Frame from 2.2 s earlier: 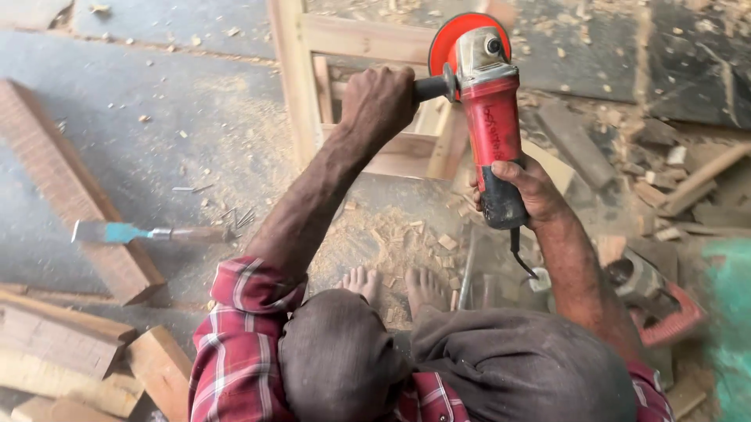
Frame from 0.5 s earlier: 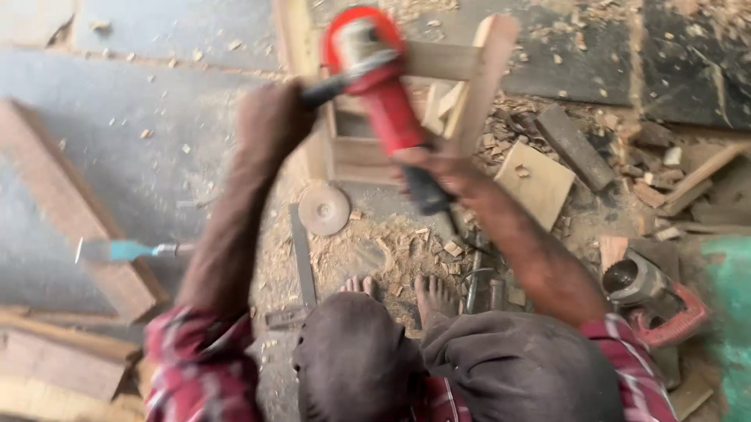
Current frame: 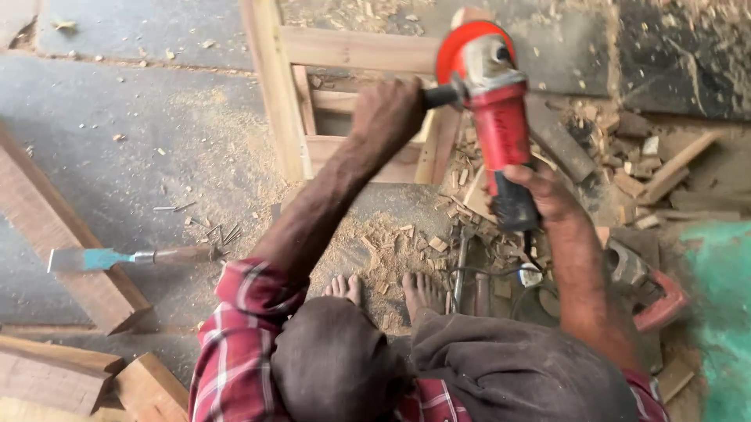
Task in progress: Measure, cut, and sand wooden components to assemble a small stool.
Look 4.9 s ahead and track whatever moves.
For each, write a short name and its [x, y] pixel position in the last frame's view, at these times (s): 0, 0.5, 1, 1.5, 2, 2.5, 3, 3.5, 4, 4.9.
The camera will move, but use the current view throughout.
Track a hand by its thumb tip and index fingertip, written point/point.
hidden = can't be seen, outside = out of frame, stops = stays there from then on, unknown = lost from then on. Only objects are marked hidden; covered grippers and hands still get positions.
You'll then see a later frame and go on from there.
red angle grinder: [498, 120] [446, 117] [462, 177] [473, 175] [459, 212] [472, 176] [460, 226] [446, 228] [453, 237] [443, 225]
left hand: [409, 97]/[401, 92] [368, 103]/[358, 104] [395, 153]/[380, 155] [401, 153]/[386, 164] [387, 187]/[373, 195] [402, 151]/[386, 155] [388, 203]/[377, 205] [378, 214]/[370, 213] [384, 222]/[374, 223] [370, 215]/[363, 216]
right hand: [509, 172]/[493, 165] [463, 176]/[446, 160] [481, 231]/[462, 213] [491, 229]/[474, 233] [476, 260]/[459, 245] [487, 228]/[470, 227] [472, 278]/[463, 246] [462, 277]/[447, 257] [462, 295]/[447, 274] [447, 281]/[436, 269]

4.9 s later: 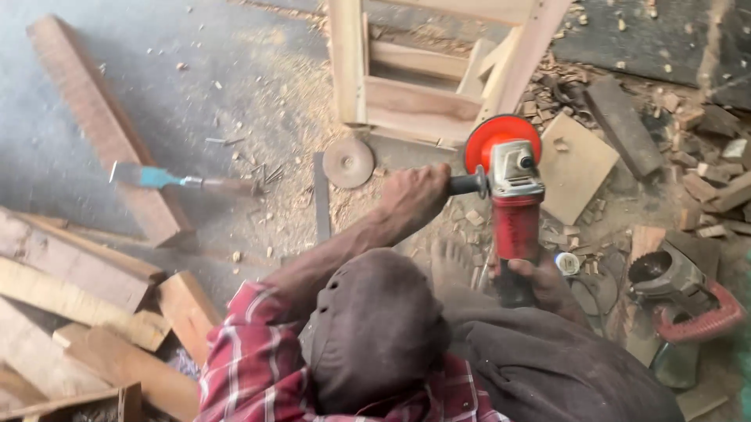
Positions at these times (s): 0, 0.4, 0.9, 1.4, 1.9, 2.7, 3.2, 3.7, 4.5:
red angle grinder: [515, 207] [420, 155] [555, 182] [382, 113] [596, 103] [633, 72] [530, 233] [674, 125] outside
wooden stool frame: [432, 59] [432, 59] [432, 59] [432, 59] [432, 59] [432, 59] [432, 59] [432, 59] [458, 73]
left hand: [438, 184]/[430, 184] [355, 147]/[347, 146] [468, 152]/[460, 148] [316, 109]/[305, 123] [510, 66]/[498, 65] [541, 23]/[522, 26] [462, 197]/[448, 197] [564, 95]/[559, 45] [552, 100]/[548, 42]
right hand: [508, 264]/[496, 251] [436, 210]/[429, 182] [552, 238]/[535, 213] [402, 169]/[392, 151] [590, 159]/[563, 146] [629, 142]/[593, 131] [537, 290]/[515, 266] [650, 192]/[613, 180] outside/[744, 240]

